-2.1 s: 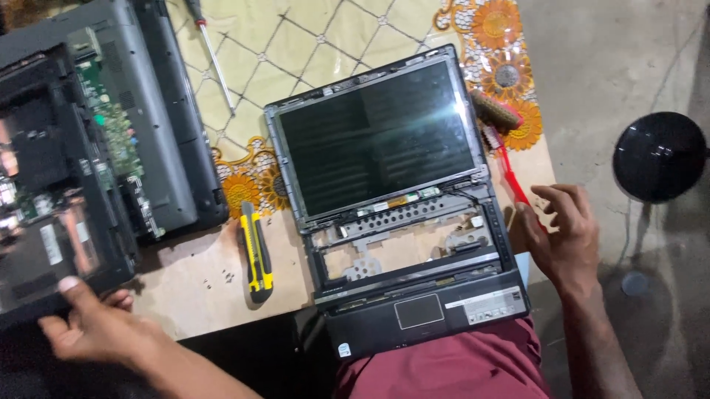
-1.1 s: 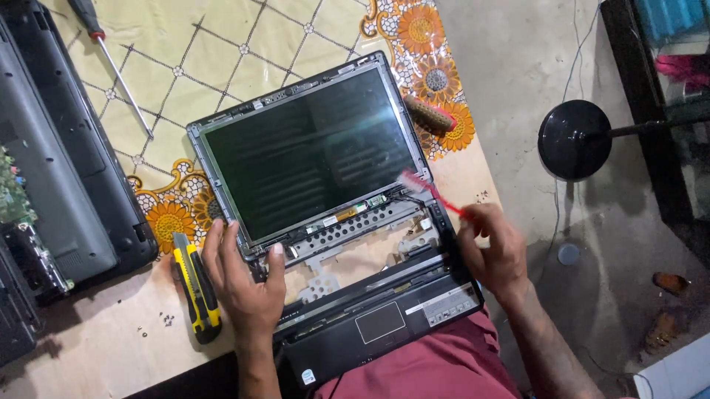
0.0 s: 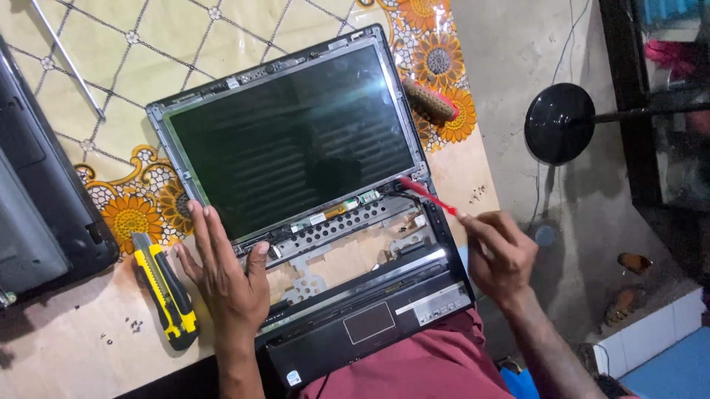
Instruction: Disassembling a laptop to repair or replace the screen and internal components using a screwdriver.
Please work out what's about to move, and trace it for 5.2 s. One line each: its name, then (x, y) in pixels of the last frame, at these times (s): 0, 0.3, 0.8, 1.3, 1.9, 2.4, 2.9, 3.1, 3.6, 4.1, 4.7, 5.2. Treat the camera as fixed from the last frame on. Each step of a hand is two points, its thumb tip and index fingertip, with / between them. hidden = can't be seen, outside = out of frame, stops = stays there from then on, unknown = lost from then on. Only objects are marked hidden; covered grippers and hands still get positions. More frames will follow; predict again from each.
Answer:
red toothbrush: (444, 206) (445, 214) (458, 220) (474, 199) (393, 223) (378, 225) (333, 242) (293, 258) (286, 256) (272, 264) (296, 261) (425, 195)
left hand: (262, 244)/(211, 208) (261, 244)/(210, 208) (263, 244)/(211, 208) (264, 244)/(213, 208) (264, 241)/(213, 206) (264, 242)/(214, 205) (244, 261)/(208, 207) (248, 263)/(206, 210) (249, 264)/(202, 211) (249, 275)/(193, 213) (246, 276)/(186, 214) (148, 307)/(129, 298)
right hand: (470, 229)/(460, 216) (473, 233)/(462, 221) (484, 238)/(473, 226) (491, 225)/(487, 214) (429, 246)/(414, 234) (410, 250)/(394, 242) (371, 263)/(351, 253) (338, 277)/(318, 267) (332, 276)/(313, 263) (321, 283)/(300, 268) (346, 280)/(320, 267) (447, 223)/(446, 208)

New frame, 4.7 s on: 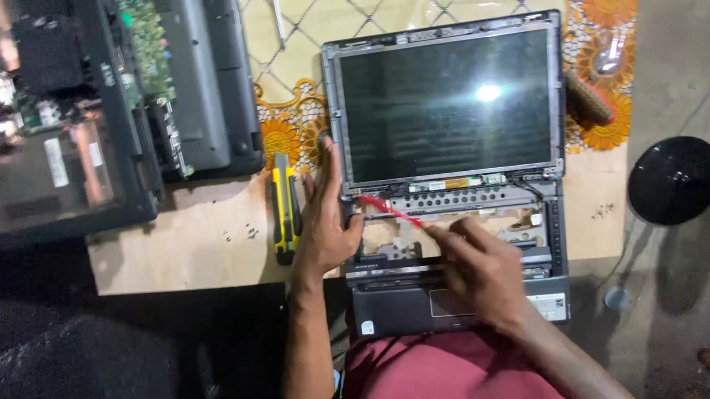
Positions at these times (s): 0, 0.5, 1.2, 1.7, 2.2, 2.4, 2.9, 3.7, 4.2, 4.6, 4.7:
red toothbrush: (407, 218) (554, 189) (412, 255) (408, 287) (419, 285) (430, 284) (473, 230) (474, 238) (477, 231) (414, 225) (381, 223)
yellow and black utility knife: (286, 209) (286, 209) (276, 210) (270, 213) (278, 208) stops
left hand: (356, 220)/(333, 146) (282, 216)/(271, 203) (297, 231)/(265, 219) (290, 234)/(259, 221) (292, 197)/(289, 185) (297, 191)/(293, 180) (278, 204)/(258, 189) (317, 168)/(312, 159) (311, 169)/(310, 167) (300, 201)/(291, 192) (304, 206)/(297, 198)
right hand: (449, 250)/(430, 230) (574, 224)/(575, 209) (448, 278)/(439, 255) (438, 301)/(434, 282) (449, 297)/(447, 277) (463, 294)/(463, 277) (498, 251)/(501, 233) (509, 249)/(502, 243) (520, 252)/(513, 239) (452, 246)/(447, 230) (419, 246)/(412, 229)

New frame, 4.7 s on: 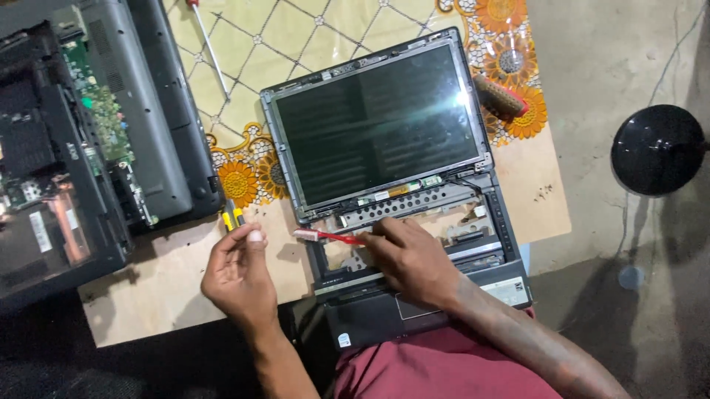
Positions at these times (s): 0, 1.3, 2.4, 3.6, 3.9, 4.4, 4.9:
red toothbrush: (343, 238) (327, 237) (347, 238) stops
red and brown screwdriver: (496, 94) (496, 94) (498, 101) (625, 165) (615, 169) (622, 173) (615, 175)
left hand: (259, 233)/(251, 228) (244, 260)/(239, 251) (373, 235)/(376, 222) (493, 158)/(500, 156) (495, 156)/(500, 155) stops
right hand: (370, 253)/(361, 239) (330, 241)/(326, 231) (508, 114)/(513, 91) (639, 187)/(677, 163) (625, 193)/(660, 170) (629, 198)/(663, 175) (619, 199)/(655, 173)

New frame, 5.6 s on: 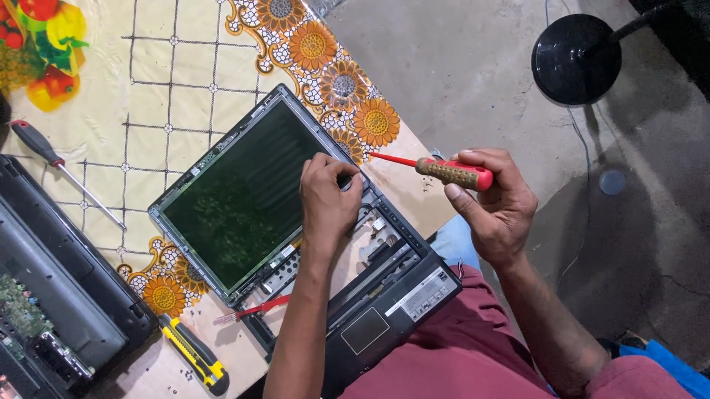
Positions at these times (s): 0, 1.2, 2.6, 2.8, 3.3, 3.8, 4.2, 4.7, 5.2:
right hand: (451, 185)/(464, 155) (448, 192)/(472, 158) (464, 189)/(495, 158) (464, 188)/(495, 158) (463, 189)/(493, 159) (460, 193)/(491, 162) stops

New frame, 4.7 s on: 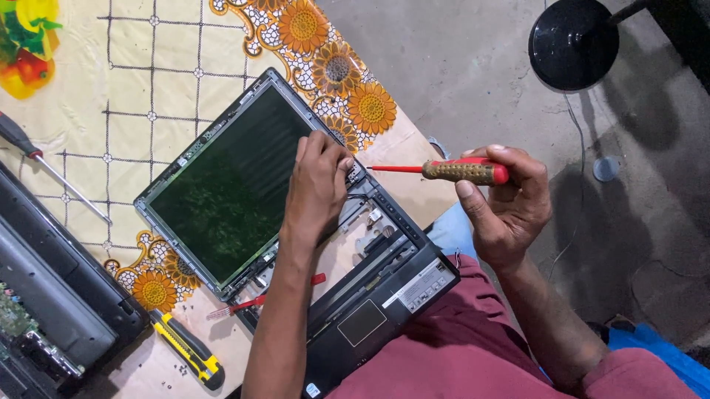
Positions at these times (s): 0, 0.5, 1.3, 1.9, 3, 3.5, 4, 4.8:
red and brown screwdriver: (442, 170) (439, 171) (428, 170) (417, 173) (407, 172) (366, 168) (343, 168) (344, 177)
left hand: (351, 158)/(349, 165) (355, 159)/(352, 164) (353, 168)/(356, 166) (352, 167)/(357, 161) (350, 172)/(357, 160) (349, 171)/(350, 156) (346, 172)/(347, 165) (352, 179)/(342, 155)
right hand: (462, 183)/(495, 151) (458, 184)/(491, 153) (446, 184)/(476, 153) (433, 186)/(459, 155) (422, 186)/(444, 150) (380, 181)/(374, 132) (353, 181)/(334, 169) (362, 185)/(360, 173)

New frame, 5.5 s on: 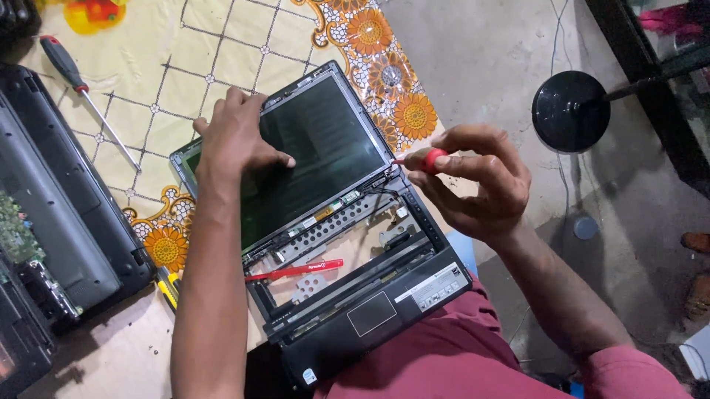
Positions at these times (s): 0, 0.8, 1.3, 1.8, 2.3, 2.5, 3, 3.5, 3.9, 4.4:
red and brown screwdriver: (420, 161) (414, 156) (418, 156) (413, 155) (420, 159) (409, 159) (412, 158) (403, 156) (404, 155) (412, 154)
right hand: (412, 176)/(441, 164) (423, 177)/(443, 151) (426, 154)/(456, 156) (436, 170)/(451, 159) (426, 167)/(456, 159) (441, 173)/(448, 158) (419, 167)/(450, 158) (418, 164)/(441, 157) (423, 157)/(444, 156) (405, 156)/(446, 156)

